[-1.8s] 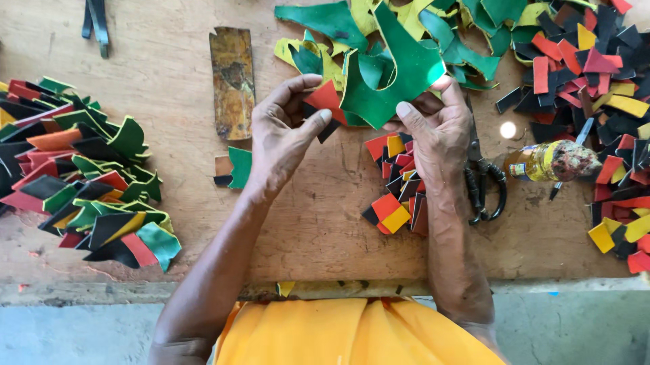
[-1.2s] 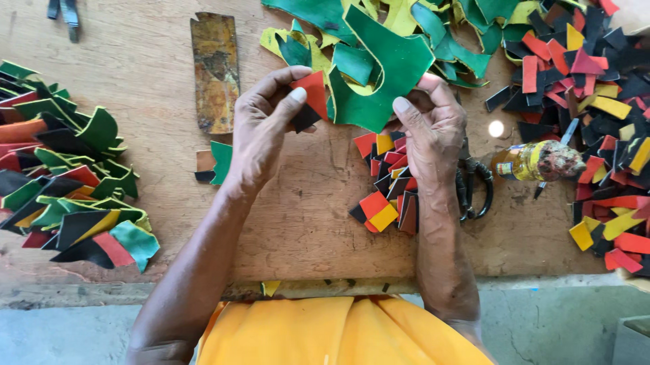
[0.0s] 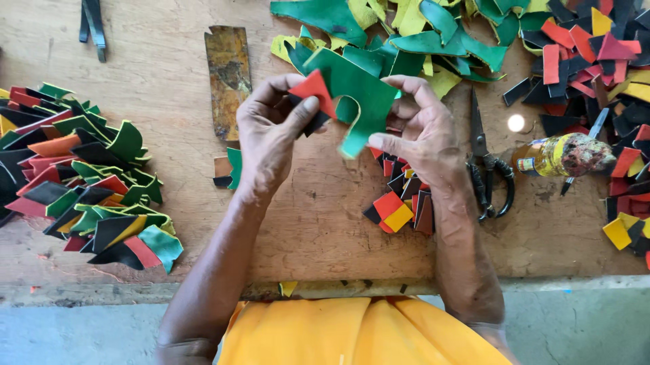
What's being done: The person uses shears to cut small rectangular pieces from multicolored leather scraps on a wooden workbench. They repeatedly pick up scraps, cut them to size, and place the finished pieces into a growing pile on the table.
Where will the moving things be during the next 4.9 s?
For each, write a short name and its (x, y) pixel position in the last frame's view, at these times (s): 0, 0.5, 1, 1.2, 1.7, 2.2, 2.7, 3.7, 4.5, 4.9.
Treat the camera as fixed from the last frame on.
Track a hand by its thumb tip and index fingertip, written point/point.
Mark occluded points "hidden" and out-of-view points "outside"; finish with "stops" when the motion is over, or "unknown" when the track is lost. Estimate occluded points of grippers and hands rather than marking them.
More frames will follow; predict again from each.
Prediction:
red and black leather patch: (312, 99) (315, 99) (315, 101) (312, 100) (332, 123) (334, 128) (335, 127) (331, 125) (331, 125) (323, 121)
large green leather scrap with yellow back: (355, 91) (356, 80) (362, 79) (363, 79) (360, 79) (354, 86) (354, 87) (351, 86) (351, 88) (344, 88)
left hand: (314, 100)/(309, 84) (313, 97)/(301, 87) (313, 99)/(300, 87) (309, 94)/(299, 85) (329, 112)/(330, 98) (341, 123)/(342, 106) (344, 123)/(345, 105) (343, 122)/(343, 103) (344, 121)/(342, 101) (346, 122)/(336, 99)
right hand: (373, 140)/(386, 84) (377, 133)/(390, 93) (381, 130)/(393, 81) (380, 129)/(393, 81) (380, 131)/(392, 82) (376, 133)/(385, 85) (376, 135)/(385, 87) (374, 134)/(385, 88) (372, 135)/(383, 88) (366, 141)/(377, 96)

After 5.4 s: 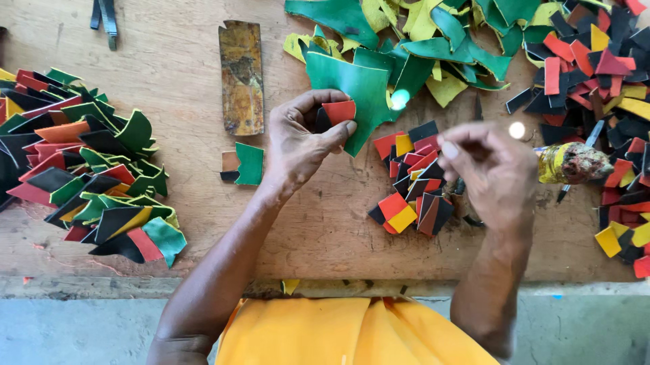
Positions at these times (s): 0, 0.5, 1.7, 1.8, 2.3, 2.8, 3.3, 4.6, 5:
red and black leather patch: (336, 115) (345, 128) stops
large green leather scrap with yellow back: (354, 87) (364, 94) (361, 91) (359, 59) (363, 51) (379, 58) (378, 58) (375, 53) (373, 52)
black-handled shears: (478, 120) (485, 158) (445, 202) (427, 209) (383, 224) (385, 193) (381, 189) (379, 182) (378, 182)
left hand: (352, 123)/(346, 101) (358, 131)/(354, 108) (344, 93)/(349, 80) (336, 76)/(339, 63) (351, 103)/(347, 55) (372, 119)/(365, 66) (370, 119)/(359, 53) stops
right hand: (444, 143)/(447, 133) (477, 206)/(503, 189) (422, 245)/(422, 236) (413, 257)/(406, 243) (372, 273)/(364, 244) (362, 236)/(372, 221) (359, 226)/(370, 216) (358, 220)/(367, 209) (356, 217)/(367, 211)

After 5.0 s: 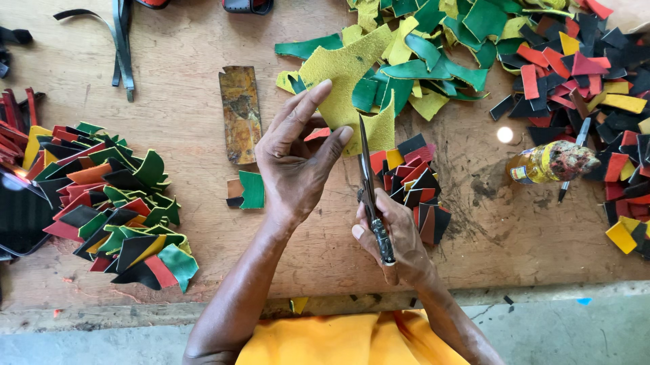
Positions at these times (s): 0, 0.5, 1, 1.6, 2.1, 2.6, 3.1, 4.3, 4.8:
large green leather scrap with yellow back: (341, 81) (340, 81) (342, 82) (342, 82) (344, 83) (352, 89) (351, 92) (323, 86) (340, 86)
black-handled shears: (369, 192) (368, 191) (369, 192) (369, 192) (369, 192) (373, 181) (371, 182) (420, 172) (466, 163)
left hand: (349, 134)/(325, 84) (348, 135)/(325, 83) (348, 134)/(326, 84) (348, 135)/(327, 87) (350, 138)/(328, 86) (358, 147)/(339, 95) (359, 147)/(339, 96) (330, 126)/(315, 84) (353, 154)/(349, 122)
right hand: (353, 226)/(364, 221) (353, 228)/(364, 221) (353, 226)/(363, 221) (357, 225)/(366, 221) (357, 224)/(363, 223) (356, 219)/(364, 210) (358, 216)/(367, 214) (394, 211)/(403, 201) (452, 187)/(481, 187)

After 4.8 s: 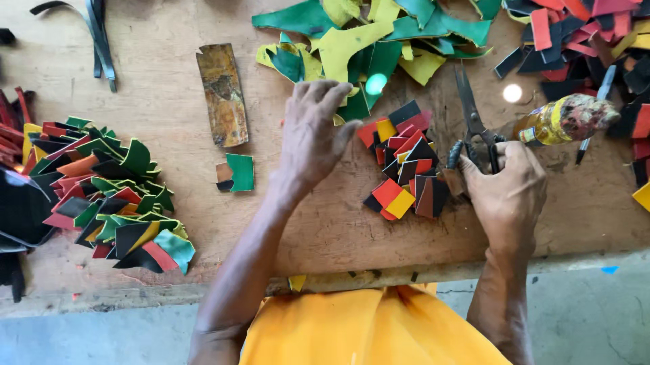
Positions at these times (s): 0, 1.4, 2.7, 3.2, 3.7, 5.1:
red and black leather patch: hidden (307, 99) (311, 114) (299, 108) (299, 110) (290, 111)
small green leather piece with yellow back: (356, 103) (367, 87) (381, 94) (352, 107) (341, 115) (331, 122)
left hand: (350, 126)/(344, 91) (327, 131)/(323, 125) (320, 120)/(321, 106) (316, 115)/(313, 91) (313, 113)/(309, 94) (314, 117)/(307, 98)
right hand: (459, 155)/(490, 154) (379, 93)/(385, 84) (380, 94)/(390, 77) (364, 117)/(356, 95) (359, 128)/(346, 98) (349, 146)/(335, 103)

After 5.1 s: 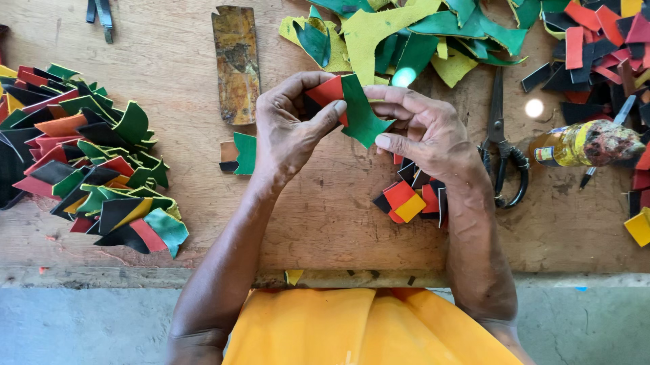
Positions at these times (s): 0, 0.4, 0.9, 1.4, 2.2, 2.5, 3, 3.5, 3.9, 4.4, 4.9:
red and black leather patch: (326, 100) (324, 100) (338, 114) (348, 127) (340, 121) (341, 118) (342, 119) (339, 124) (328, 127) (314, 131) (314, 131)
black-handled shears: (497, 135) (497, 135) (497, 135) (497, 135) (497, 135) (497, 135) (497, 135) (497, 135) (497, 135) (497, 135) (530, 164)
small green leather piece with yellow back: (362, 115) (390, 115) (375, 133) (379, 131) (374, 114) (375, 109) (375, 108) (386, 106) (404, 124) (464, 129) (499, 118)
left hand: (343, 106)/(337, 83) (339, 98)/(334, 78) (353, 113)/(353, 104) (363, 131)/(360, 118) (354, 119)/(353, 105) (348, 112)/(353, 99) (348, 116)/(354, 103) (347, 122)/(347, 108) (383, 120)/(396, 117) (452, 141)/(458, 121) (474, 145)/(498, 132)
right hand: (377, 144)/(369, 92) (394, 115)/(383, 99) (384, 114)/(385, 101) (388, 109)/(390, 90) (372, 148)/(372, 103) (373, 146)/(373, 96) (374, 144)/(376, 92) (382, 142)/(387, 86) (411, 144)/(417, 110) (497, 188)/(531, 170) (513, 194)/(532, 177)

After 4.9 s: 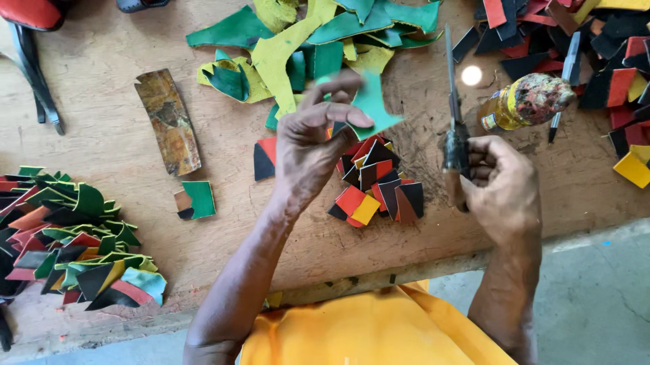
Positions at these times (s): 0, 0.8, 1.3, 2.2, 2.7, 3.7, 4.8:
black-handled shears: (456, 132) (360, 180) (351, 174) (353, 170) (354, 167) (360, 167) (366, 162)
small green leather piece with yellow back: (368, 106) (295, 89) (283, 90) (285, 87) (295, 92) (313, 105) (326, 116)
left hand: (363, 136)/(365, 121) (313, 118)/(293, 72) (304, 117)/(277, 61) (308, 115)/(280, 62) (316, 122)/(291, 67) (331, 138)/(311, 85) (330, 138)/(320, 97)
right hand: (443, 167)/(458, 144) (340, 227)/(351, 213) (335, 218)/(348, 213) (334, 209)/(349, 208) (333, 207)/(347, 204) (335, 210)/(347, 204) (342, 219)/(339, 187)

